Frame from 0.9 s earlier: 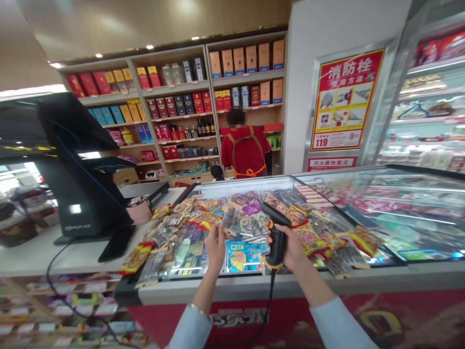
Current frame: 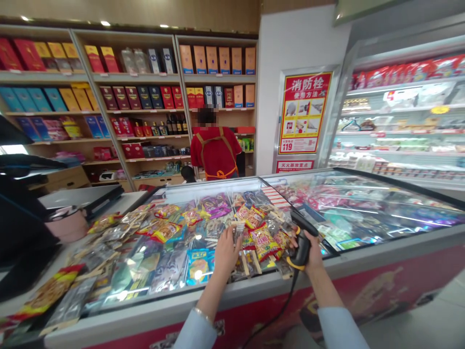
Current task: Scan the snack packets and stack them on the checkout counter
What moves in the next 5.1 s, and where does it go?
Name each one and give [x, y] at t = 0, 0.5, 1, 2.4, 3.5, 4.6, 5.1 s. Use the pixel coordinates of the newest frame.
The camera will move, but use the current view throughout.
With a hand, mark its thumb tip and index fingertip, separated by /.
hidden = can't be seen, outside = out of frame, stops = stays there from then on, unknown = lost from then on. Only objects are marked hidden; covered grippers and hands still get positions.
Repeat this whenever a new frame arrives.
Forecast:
black and yellow barcode scanner: [302, 241] [304, 243] [307, 241] [200, 263] [198, 268] [199, 263] [276, 240]
clear packet of dark snacks: [236, 233] [233, 239] [234, 242] hidden hidden hidden hidden
yellow and red snack packet: [163, 231] [163, 231] [163, 231] [160, 230] [176, 223] [171, 222] [220, 219]
left hand: [240, 236]/[236, 227] [237, 240]/[234, 230] [238, 239]/[236, 230] [170, 230]/[163, 226] [182, 229]/[165, 216] [180, 229]/[162, 214] [227, 225]/[214, 211]
right hand: [303, 231]/[297, 230] [306, 231]/[299, 231] [307, 232]/[302, 231] [197, 249]/[196, 251] [195, 250]/[193, 261] [199, 247]/[196, 259] [277, 226]/[273, 231]

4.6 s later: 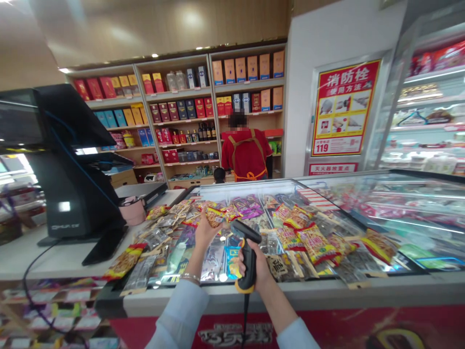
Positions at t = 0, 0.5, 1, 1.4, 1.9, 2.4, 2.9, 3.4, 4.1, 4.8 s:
black and yellow barcode scanner: [248, 256] [341, 240] [386, 248] [384, 246] [354, 223] [258, 228] [258, 233] [258, 232] [249, 239] [249, 240]
yellow and red snack packet: [214, 215] [263, 215] [291, 231] stops
yellow and red snack packet: [230, 213] [230, 213] [230, 213] [230, 213] [230, 213] [230, 213] [228, 215] [224, 213] [209, 204] [211, 204]
left hand: [221, 223]/[204, 207] [270, 222]/[255, 207] [295, 241]/[281, 223] [303, 241]/[284, 222] [264, 213]/[246, 198] [229, 220]/[221, 204] [232, 226]/[226, 209] [221, 212]/[221, 210] [206, 200]/[210, 204] [210, 204]/[209, 208]
right hand: [248, 240]/[243, 251] [341, 223]/[334, 230] [386, 236]/[378, 238] [382, 234]/[375, 237] [353, 211]/[345, 216] [254, 214]/[254, 224] [255, 219]/[254, 227] [254, 217]/[255, 228] [245, 225]/[242, 234] [246, 227]/[244, 235]

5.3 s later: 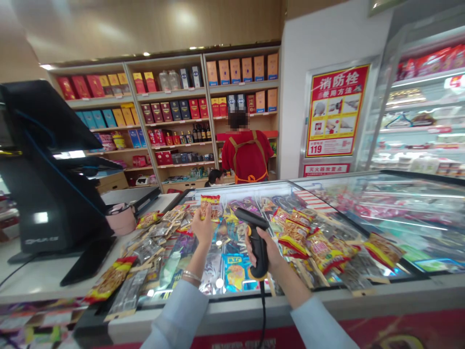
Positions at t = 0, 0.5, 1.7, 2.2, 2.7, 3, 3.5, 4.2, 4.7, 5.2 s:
black and yellow barcode scanner: [256, 243] [374, 235] hidden hidden [268, 226] [238, 233] [220, 247] stops
yellow and red snack packet: [209, 207] [281, 208] [309, 222] hidden hidden hidden hidden hidden hidden hidden
clear packet of dark snacks: hidden hidden hidden hidden hidden hidden [160, 229] [164, 222] [175, 219] [174, 219]
left hand: [210, 205]/[210, 212] [278, 203]/[276, 215] [315, 215]/[300, 213] [263, 210]/[254, 204] [186, 224]/[187, 219] [164, 230]/[162, 225] [171, 227]/[146, 230] [177, 227]/[151, 216] [180, 232]/[177, 218] [176, 231]/[182, 223]
right hand: [257, 227]/[249, 234] [377, 222]/[360, 225] unknown

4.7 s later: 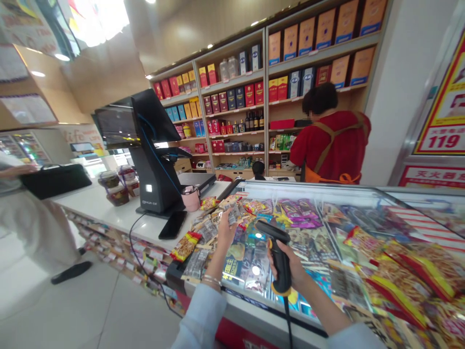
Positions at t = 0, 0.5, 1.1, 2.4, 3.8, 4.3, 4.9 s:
black and yellow barcode scanner: [279, 257] [281, 256] [281, 257] outside outside outside [331, 251]
clear packet of dark snacks: [231, 210] [231, 211] [232, 212] [355, 230] [347, 248] [348, 254] hidden
left hand: [234, 223]/[233, 210] [231, 222]/[237, 216] [232, 221]/[237, 216] [350, 242]/[348, 223] [347, 249]/[341, 235] [314, 229]/[315, 217] [219, 227]/[204, 217]
right hand: [276, 240]/[270, 249] [277, 242]/[271, 250] [278, 243]/[271, 250] outside outside outside [333, 236]/[323, 242]

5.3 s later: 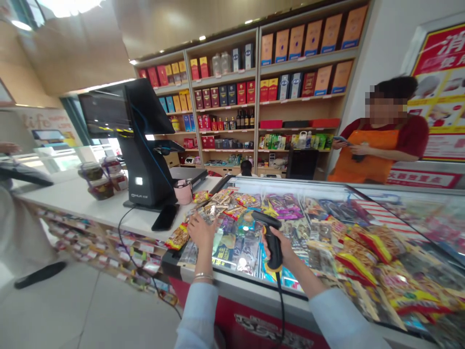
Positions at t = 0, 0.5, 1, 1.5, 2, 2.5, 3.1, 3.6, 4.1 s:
black and yellow barcode scanner: [272, 241] [270, 243] [270, 246] [269, 246] [269, 248] [270, 249] [270, 249] [342, 243] outside
clear packet of dark snacks: [208, 215] [212, 214] [214, 213] [213, 213] [213, 213] [214, 212] [213, 212] [246, 207] [327, 237]
left hand: [214, 217]/[195, 212] [220, 221]/[206, 209] [226, 220]/[208, 204] [222, 220]/[207, 203] [222, 219]/[207, 203] [222, 219]/[207, 203] [222, 217]/[207, 203] [257, 219]/[239, 198] [326, 246]/[324, 230]
right hand: [270, 226]/[265, 233] [268, 228]/[264, 235] [267, 231]/[262, 238] [266, 232]/[261, 241] [265, 234]/[261, 242] [265, 235]/[262, 244] [266, 234]/[261, 242] [347, 230]/[328, 231] outside

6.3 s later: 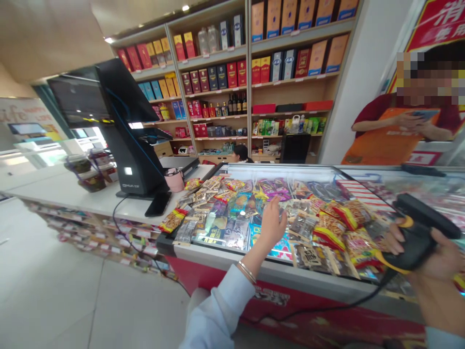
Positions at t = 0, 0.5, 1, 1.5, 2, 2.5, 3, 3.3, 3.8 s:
black and yellow barcode scanner: [416, 237] [320, 212] [257, 208] [247, 216] stops
left hand: [283, 212]/[282, 198] [235, 205]/[234, 195] [210, 207]/[208, 199] [206, 204]/[203, 192] [195, 198]/[195, 192] [190, 196]/[190, 189] [189, 196]/[188, 190] [189, 196]/[187, 190] [193, 196]/[193, 189]
right hand: [430, 225]/[401, 225] [327, 204]/[313, 205] [256, 198]/[252, 203] [244, 205]/[242, 212] [244, 205]/[240, 212] [242, 207]/[237, 215] [240, 209]/[236, 218] [241, 209]/[236, 217] [242, 206]/[238, 214]

